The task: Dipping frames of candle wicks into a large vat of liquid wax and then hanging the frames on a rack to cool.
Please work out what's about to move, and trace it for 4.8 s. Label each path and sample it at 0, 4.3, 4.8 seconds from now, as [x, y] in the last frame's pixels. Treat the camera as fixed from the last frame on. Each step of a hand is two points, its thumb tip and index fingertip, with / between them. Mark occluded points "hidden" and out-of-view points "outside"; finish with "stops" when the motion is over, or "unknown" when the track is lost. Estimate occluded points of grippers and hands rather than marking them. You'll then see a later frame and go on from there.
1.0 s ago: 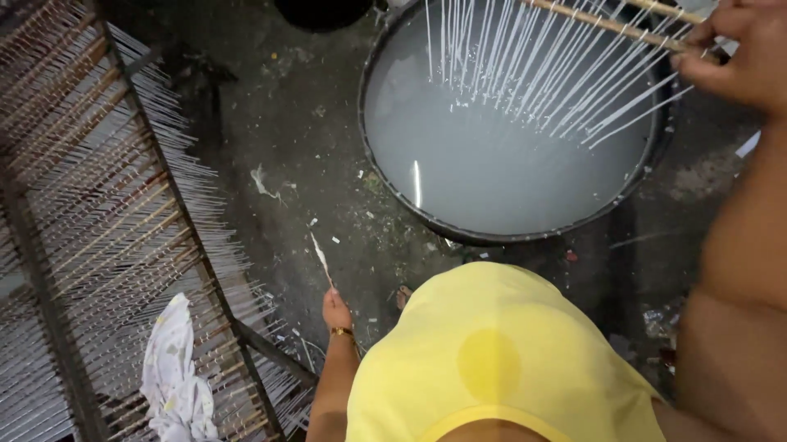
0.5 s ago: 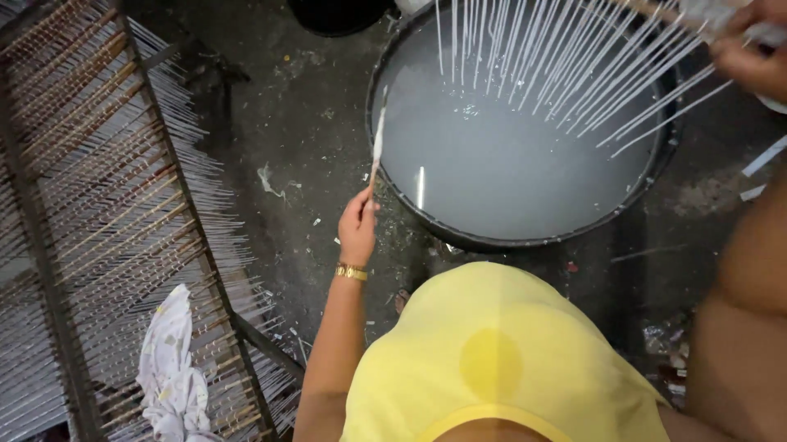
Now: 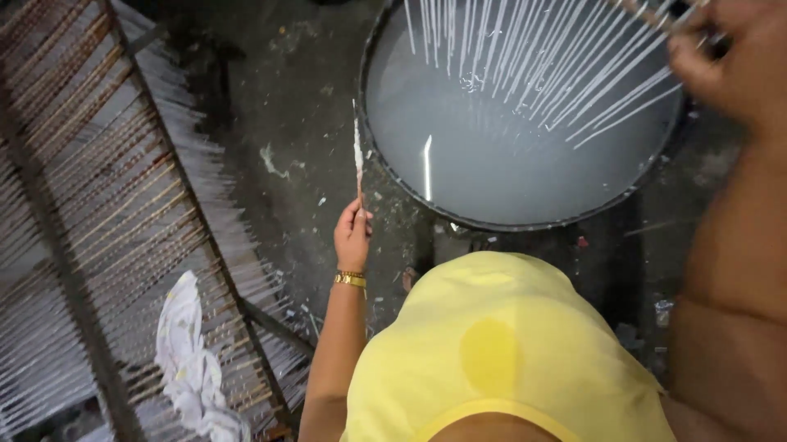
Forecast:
wax-coated wooden stick: [360, 194] outside outside
bunch of wooden rods with wicks: [590, 25] hidden [47, 420]
left hand: [360, 211]/[363, 197] outside outside

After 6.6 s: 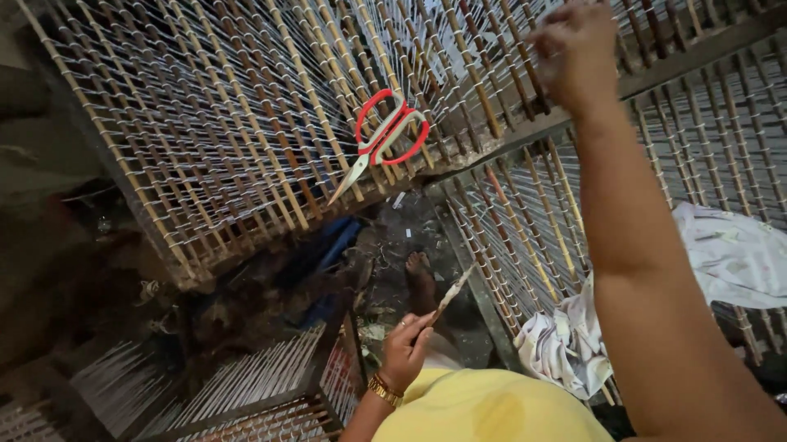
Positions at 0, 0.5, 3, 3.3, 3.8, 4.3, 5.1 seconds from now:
wax-coated wooden stick: [437, 314] [430, 315] outside outside outside outside outside
bunch of wooden rods with wicks: [508, 43] [500, 33] outside outside outside outside outside
left hand: [428, 328]/[434, 312] [423, 328]/[429, 311] outside outside outside outside outside
right hand: [534, 42]/[536, 31] [510, 49]/[514, 41] outside outside outside outside outside

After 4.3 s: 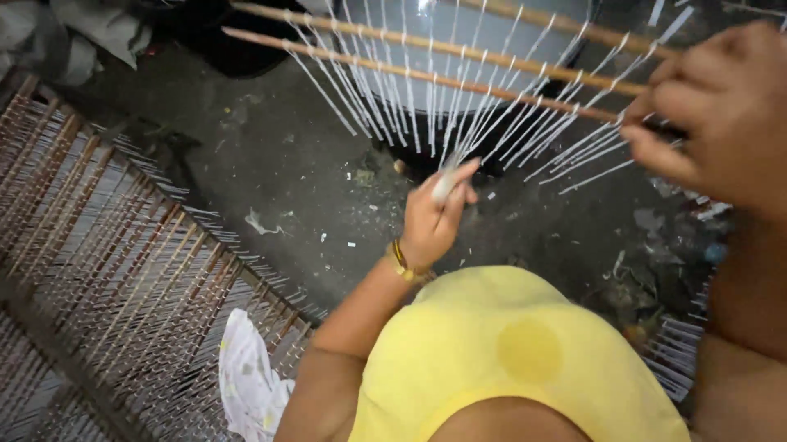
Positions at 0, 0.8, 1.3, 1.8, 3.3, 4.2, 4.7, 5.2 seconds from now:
wax-coated wooden stick: [443, 187] [585, 177] [486, 121] [405, 111] [474, 142] [337, 92] [322, 68] [333, 166]
bunch of wooden rods with wicks: [467, 55] [513, 97] [510, 110] [502, 145] [500, 140] [484, 101] [499, 15] outside
left hand: [461, 190]/[477, 178] [543, 183]/[579, 140] [460, 151]/[471, 152] [387, 124]/[391, 117] [433, 154]/[456, 127] [325, 125]/[330, 87] [322, 98]/[320, 59] [343, 177]/[340, 169]
right hand: [629, 131]/[638, 109] [620, 167]/[628, 156] [621, 177]/[630, 170] [626, 194]/[632, 193] [625, 194]/[629, 194] [631, 173]/[630, 161] unknown

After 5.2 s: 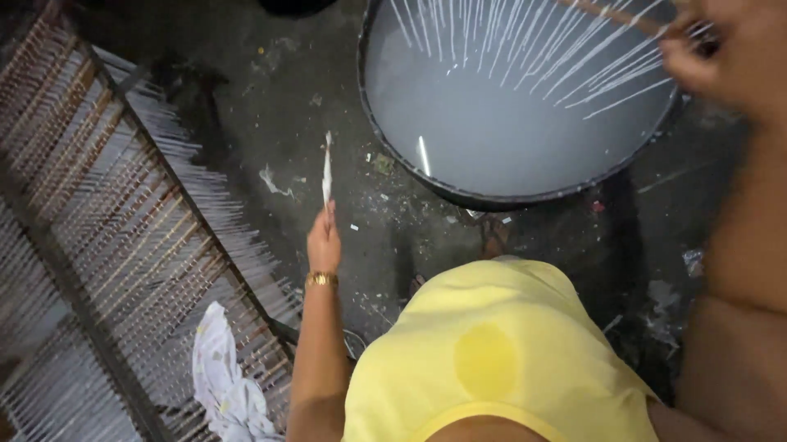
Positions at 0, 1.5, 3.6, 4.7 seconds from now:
wax-coated wooden stick: [327, 203] [381, 274] [460, 142] [420, 208]
bunch of wooden rods with wicks: [590, 15] [531, 33] outside [503, 53]
left hand: [334, 219]/[335, 204] [384, 291]/[387, 285] [451, 155]/[460, 143] [412, 224]/[414, 209]
right hand: [683, 49]/[686, 40] [587, 77]/[589, 69] outside [563, 93]/[565, 87]

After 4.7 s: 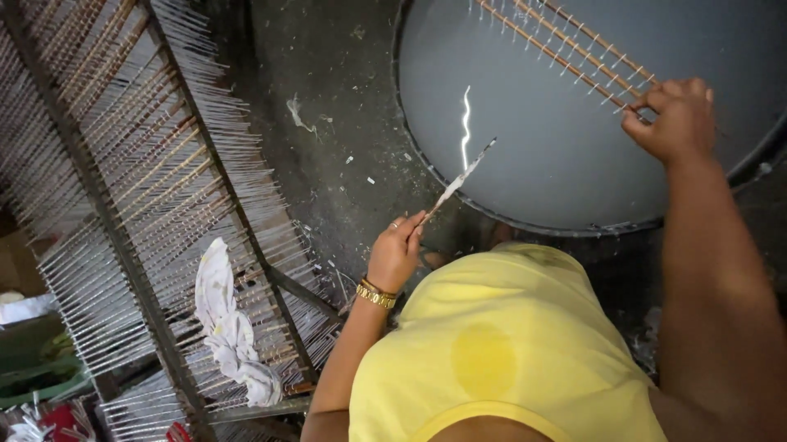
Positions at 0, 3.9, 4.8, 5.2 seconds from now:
wax-coated wooden stick: [430, 214] outside outside outside
bunch of wooden rods with wicks: [575, 47] [93, 371] [136, 338] [146, 333]
left hand: [418, 229]/[425, 212] outside outside outside
right hand: [627, 114]/[633, 106] [70, 369]/[70, 360] [148, 345]/[151, 336] [157, 340]/[159, 332]

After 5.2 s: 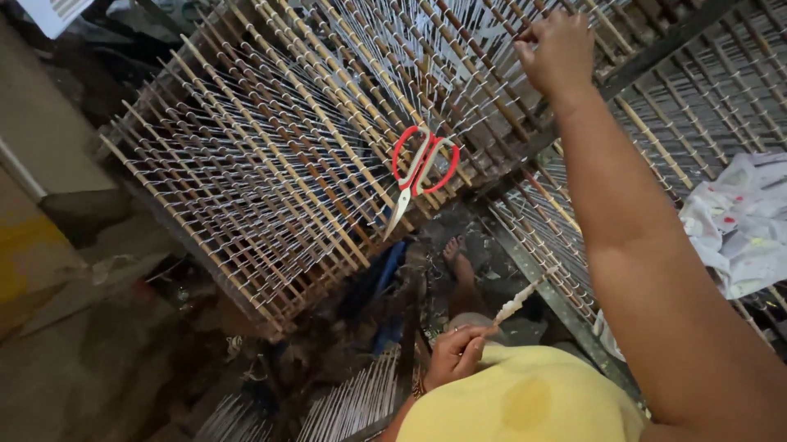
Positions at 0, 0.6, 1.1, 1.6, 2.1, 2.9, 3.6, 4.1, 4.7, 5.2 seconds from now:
wax-coated wooden stick: [493, 324] [499, 325] [503, 330] [506, 325] [517, 326] [488, 344] [464, 313] [621, 316] outside outside
bunch of wooden rods with wicks: [531, 12] [555, 38] [555, 38] [555, 38] [555, 38] [555, 38] hidden hidden hidden hidden
bunch of wooden rods with wicks: [473, 61] [473, 61] [473, 61] [473, 61] [473, 61] [456, 53] outside outside outside outside
red-handled scissors: [419, 172] [419, 172] [409, 176] [651, 5] outside stops
left hand: [481, 337]/[497, 329] [486, 338]/[498, 329] [490, 342]/[503, 333] [492, 336]/[506, 326] [500, 338]/[514, 329] [475, 356]/[488, 344] [451, 334]/[468, 324] [612, 354]/[644, 333] outside outside
right hand: [516, 41]/[528, 39] [440, 115]/[441, 110] [429, 182]/[396, 176] [635, 15]/[633, 28] [515, 89]/[512, 84] [456, 94]/[469, 86] [624, 35]/[644, 17] unknown

